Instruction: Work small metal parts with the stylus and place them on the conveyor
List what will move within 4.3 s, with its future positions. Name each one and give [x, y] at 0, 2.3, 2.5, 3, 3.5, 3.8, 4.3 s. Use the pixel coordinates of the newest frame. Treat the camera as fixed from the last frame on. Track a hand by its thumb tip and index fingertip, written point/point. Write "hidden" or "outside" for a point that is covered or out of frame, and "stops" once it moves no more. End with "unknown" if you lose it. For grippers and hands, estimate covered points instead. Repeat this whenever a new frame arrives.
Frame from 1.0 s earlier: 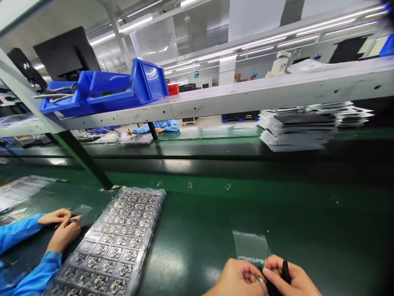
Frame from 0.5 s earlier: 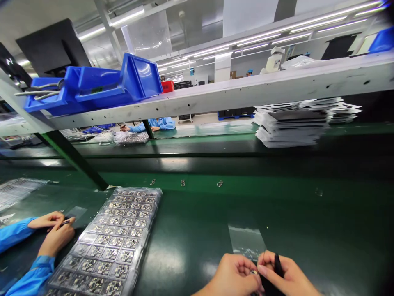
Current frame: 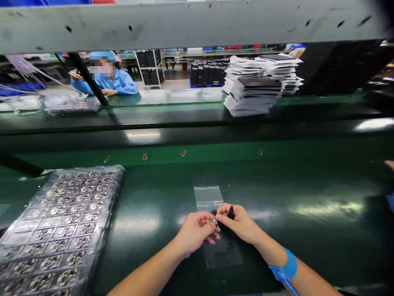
black stylus tool: [231, 213] hidden [253, 235] [255, 240] stops
small metal part with wire: [215, 223] [210, 232] [213, 233] [222, 243] stops
left hand: [221, 224]/[219, 224] [220, 223]/[215, 228] [221, 222]/[218, 228] [229, 232]/[225, 239] stops

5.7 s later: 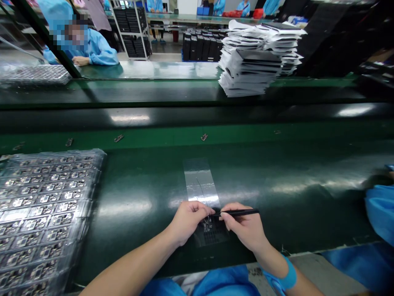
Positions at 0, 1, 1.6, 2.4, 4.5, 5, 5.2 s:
black stylus tool: [239, 212] [238, 212] [234, 209] [228, 213] hidden hidden hidden
small metal part with wire: [207, 223] [207, 223] [208, 221] [213, 232] [143, 152] [122, 135] [122, 135]
small metal part with wire: [204, 137] [204, 137] [204, 137] [204, 137] [204, 137] [202, 158] [201, 166]
left hand: [212, 210]/[213, 215] [212, 210]/[213, 216] [213, 207]/[213, 215] [220, 215]/[219, 225] [159, 147]/[159, 148] [161, 141]/[158, 138] [161, 138]/[158, 135]
right hand: [222, 212]/[220, 217] [223, 213]/[220, 217] [224, 210]/[224, 221] [226, 219]/[222, 226] unknown

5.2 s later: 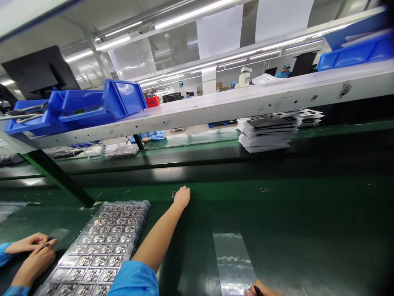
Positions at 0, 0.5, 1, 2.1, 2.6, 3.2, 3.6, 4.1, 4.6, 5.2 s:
black stylus tool: hidden [268, 281] [258, 267] [260, 275] [275, 268] outside outside outside outside [270, 280]
small metal part with wire: [222, 221] [228, 252] [238, 273] [239, 284] [235, 294] outside outside outside outside [235, 289]
left hand: [194, 192]/[191, 188] [228, 247]/[228, 240] [244, 279]/[242, 274] [248, 292]/[248, 286] [244, 283]/[242, 291] outside outside outside [250, 288]/outside [238, 271]/[244, 281]

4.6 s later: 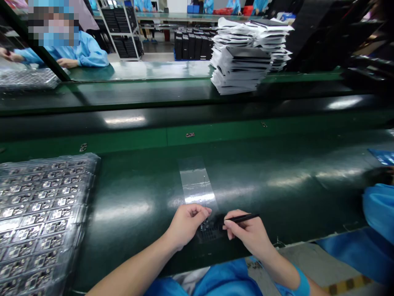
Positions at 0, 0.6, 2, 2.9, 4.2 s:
black stylus tool: [241, 218] [226, 200] [225, 201] [226, 201] [226, 205]
small metal part with wire: [204, 224] [198, 215] stops
left hand: [210, 209]/[210, 216] [201, 201]/[205, 205] [201, 202]/[204, 207] stops
right hand: [225, 219]/[224, 224] [211, 203]/[210, 206] [210, 202]/[209, 206] [211, 203]/[210, 206] [211, 205]/[209, 208]

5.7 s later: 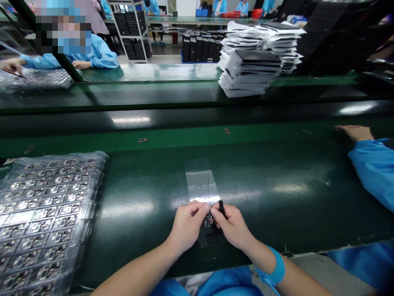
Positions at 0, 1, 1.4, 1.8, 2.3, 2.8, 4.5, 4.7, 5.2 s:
black stylus tool: [222, 209] [234, 216] [227, 220] [226, 218] [229, 218] [225, 214] [225, 208] [226, 204] [217, 184]
small metal part with wire: [209, 219] [214, 215] [215, 220] [213, 222] [221, 222] [218, 222] hidden [121, 133] [121, 133]
small metal part with wire: [143, 140] [143, 140] [143, 140] [143, 140] [143, 140] [143, 140] hidden [178, 172] [200, 195]
left hand: [209, 205]/[214, 218] [215, 212]/[215, 213] [216, 217]/[217, 217] [215, 217]/[219, 218] [215, 210]/[215, 211] [215, 213]/[216, 213] [137, 126]/[138, 126] [177, 164]/[179, 163] [200, 194]/[198, 189]
right hand: [212, 208]/[214, 223] [223, 213]/[222, 223] [219, 218]/[222, 229] [217, 216]/[220, 228] [220, 216]/[220, 226] [217, 214]/[220, 228] [213, 204]/[215, 211] [215, 202]/[220, 212] [204, 187]/[205, 192]

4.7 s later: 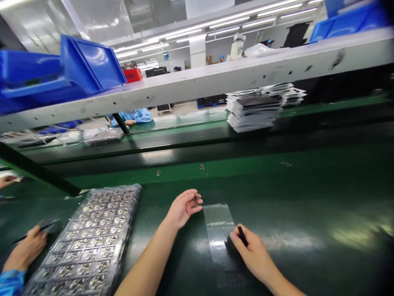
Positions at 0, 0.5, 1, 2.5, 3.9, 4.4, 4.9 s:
black stylus tool: [243, 236] [232, 215] [235, 222] [262, 251] [270, 257] [270, 257] [270, 252]
small metal part with wire: [196, 201] [217, 220] [215, 214] [218, 230] [221, 238] [221, 239] [218, 236]
left hand: [195, 194]/[197, 193] [217, 222]/[215, 219] [222, 230]/[222, 229] [233, 243]/[232, 252] [237, 250]/[235, 257] [237, 250]/[234, 257] [233, 244]/[234, 252]
right hand: [232, 233]/[238, 244] [220, 216]/[222, 222] [220, 226]/[223, 232] [251, 250]/[246, 252] [252, 256]/[252, 258] [253, 255]/[253, 258] [252, 251]/[253, 257]

